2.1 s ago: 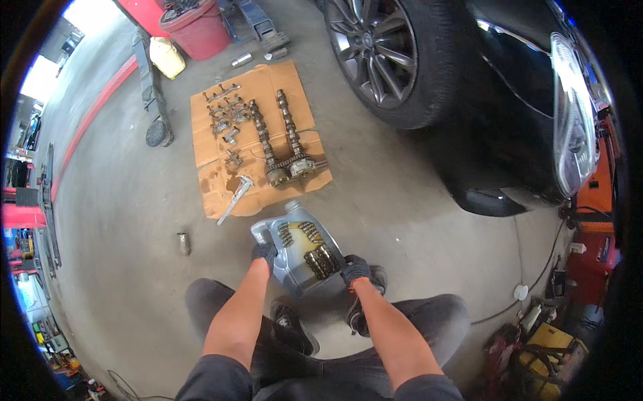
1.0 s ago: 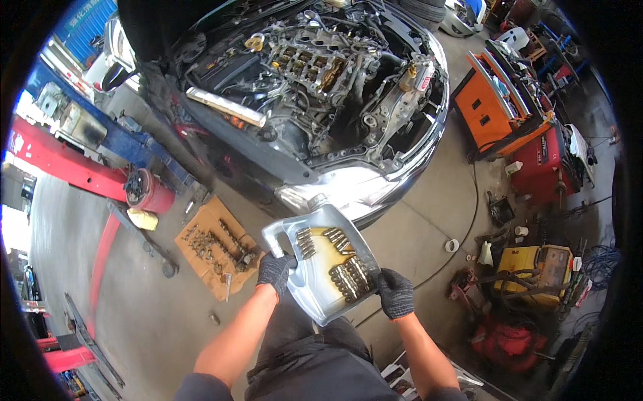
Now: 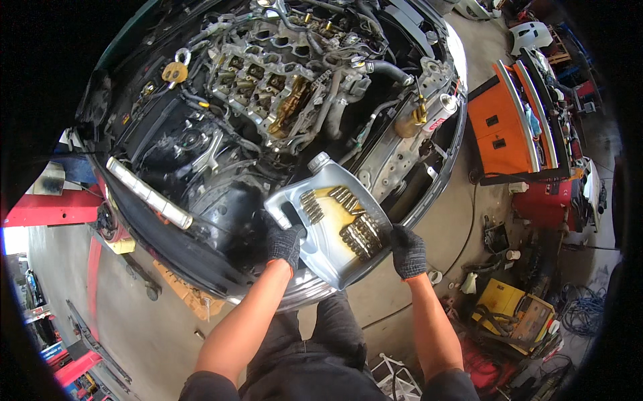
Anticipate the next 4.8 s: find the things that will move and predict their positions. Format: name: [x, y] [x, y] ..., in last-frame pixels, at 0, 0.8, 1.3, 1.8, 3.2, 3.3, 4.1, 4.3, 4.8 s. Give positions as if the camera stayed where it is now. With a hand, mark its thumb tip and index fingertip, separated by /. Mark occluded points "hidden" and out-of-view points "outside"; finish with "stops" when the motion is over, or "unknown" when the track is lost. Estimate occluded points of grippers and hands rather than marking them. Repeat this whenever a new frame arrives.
gray cut-open oil jug tray: [333, 225] [333, 205] [280, 174] [272, 180] [291, 183] [291, 182] [289, 199] [288, 195] [292, 199]
left hand: [298, 229]/[293, 219] [313, 220]/[312, 212] [253, 203]/[259, 195] [245, 205]/[252, 201] [270, 213]/[276, 209] [272, 215]/[276, 211] [276, 233]/[264, 215] [275, 228]/[266, 211] [279, 233]/[264, 212]
right hand: [392, 234]/[391, 228] [389, 215]/[387, 211] [341, 187]/[343, 179] [283, 168]/[279, 159] [262, 183]/[257, 174] [262, 180]/[257, 172] [279, 108]/[277, 104] [284, 111]/[282, 106] [284, 107]/[283, 106]

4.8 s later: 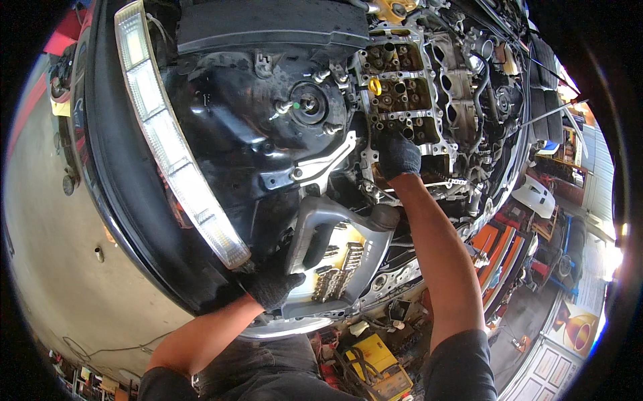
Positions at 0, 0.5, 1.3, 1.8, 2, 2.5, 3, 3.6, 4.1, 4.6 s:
left hand: [305, 282]/[294, 242] [307, 284]/[307, 257] [303, 280]/[299, 251] [302, 279]/[300, 256] [297, 272]/[299, 262] [300, 270]/[301, 256] [299, 270]/[301, 253] [300, 271]/[301, 255] [300, 272]/[300, 253] [301, 276]/[298, 245]
right hand: [384, 147]/[381, 142] [381, 144]/[377, 139] [376, 139]/[376, 138] [402, 250]/[401, 239] [344, 293]/[340, 281] [333, 280]/[332, 269] [333, 275]/[331, 267] [333, 277]/[330, 267] [333, 275]/[334, 268] [328, 269]/[329, 261]

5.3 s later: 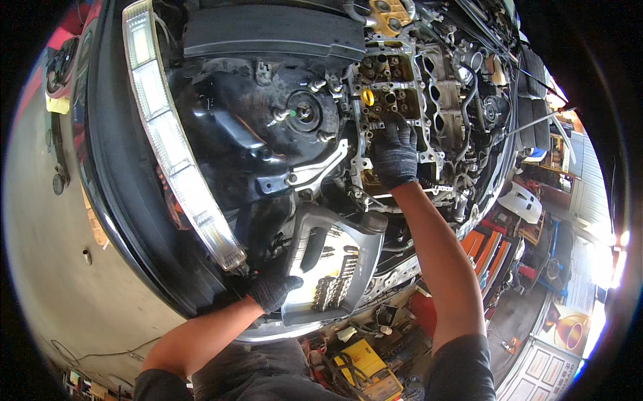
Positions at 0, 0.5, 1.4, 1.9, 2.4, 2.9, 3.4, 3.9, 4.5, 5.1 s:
small metal valve lifters: hidden hidden hidden hidden hidden hidden hidden [332, 272] [339, 256] [390, 107]
left hand: [303, 284]/[298, 246] [307, 285]/[302, 256] [306, 284]/[301, 259] [306, 284]/[300, 259] [306, 287]/[298, 254] [296, 285]/[293, 257] [298, 286]/[298, 253] stops
right hand: [377, 144]/[379, 137] [374, 135]/[375, 126] [372, 140]/[366, 120] [370, 146]/[372, 129] [392, 162]/[393, 148] [342, 271]/[340, 261] [333, 269]/[330, 258] [328, 271]/[326, 265] [350, 266]/[350, 262] [390, 130]/[391, 118]

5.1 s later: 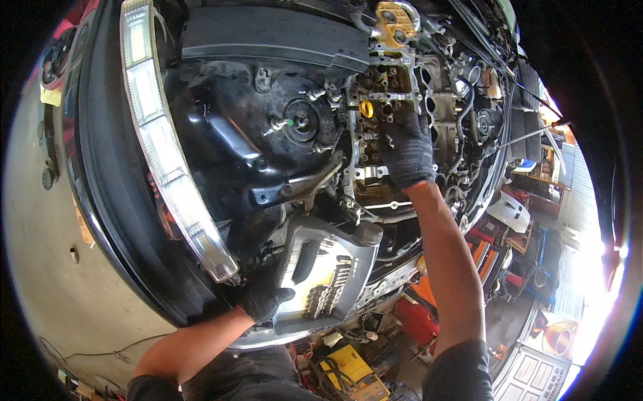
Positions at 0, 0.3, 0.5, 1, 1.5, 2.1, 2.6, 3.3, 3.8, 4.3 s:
small metal valve lifters: hidden hidden hidden hidden hidden hidden hidden [330, 269] [321, 263] [386, 117]
right hand: [386, 141]/[387, 129] [367, 115]/[368, 89] [362, 116]/[363, 85] [362, 115]/[364, 92] [360, 112]/[367, 86] [401, 189]/[405, 178] [330, 267]/[325, 251] [324, 266]/[324, 259] [332, 270]/[334, 263] [381, 136]/[382, 123]

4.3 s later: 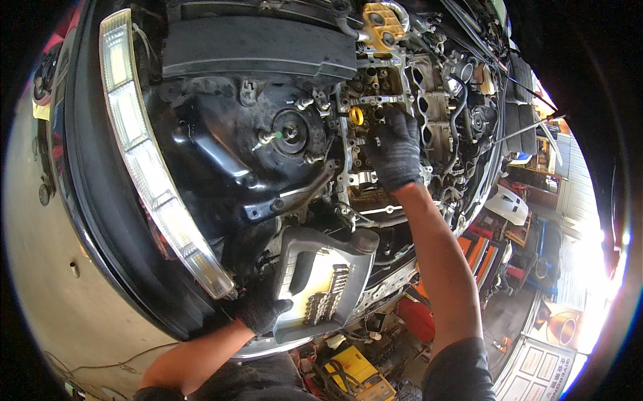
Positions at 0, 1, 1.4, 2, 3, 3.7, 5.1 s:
left hand: [291, 304]/[284, 269] [301, 313]/[291, 277] [300, 311]/[289, 276] [289, 309]/[280, 272] stops
right hand: [373, 141]/[374, 128] [355, 116]/[351, 93] [353, 123]/[350, 98] [338, 278]/[338, 270] [322, 264]/[323, 253] [320, 264]/[322, 256] [386, 105]/[388, 93]

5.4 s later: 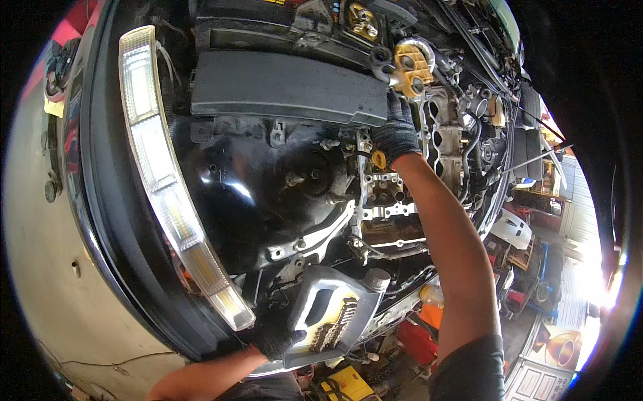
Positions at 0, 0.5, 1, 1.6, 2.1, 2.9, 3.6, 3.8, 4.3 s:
gray cut-open oil jug tray: [334, 314] [335, 315] [333, 317] [333, 319] [334, 319] [319, 312] stops
left hand: [305, 336]/[298, 297] [307, 342]/[300, 303] [305, 343]/[298, 304] [305, 345]/[296, 304] [305, 343]/[294, 303] [291, 329]/[283, 298] [295, 334]/[289, 296] [294, 334]/[289, 298] [295, 328]/[291, 301]
right hand: [373, 122]/[377, 94] [359, 113]/[359, 94] [360, 103]/[364, 86] [361, 101]/[365, 89] [361, 103]/[365, 89] [344, 302]/[347, 294] [327, 291]/[331, 284] [325, 292]/[328, 283] [321, 296]/[324, 287]

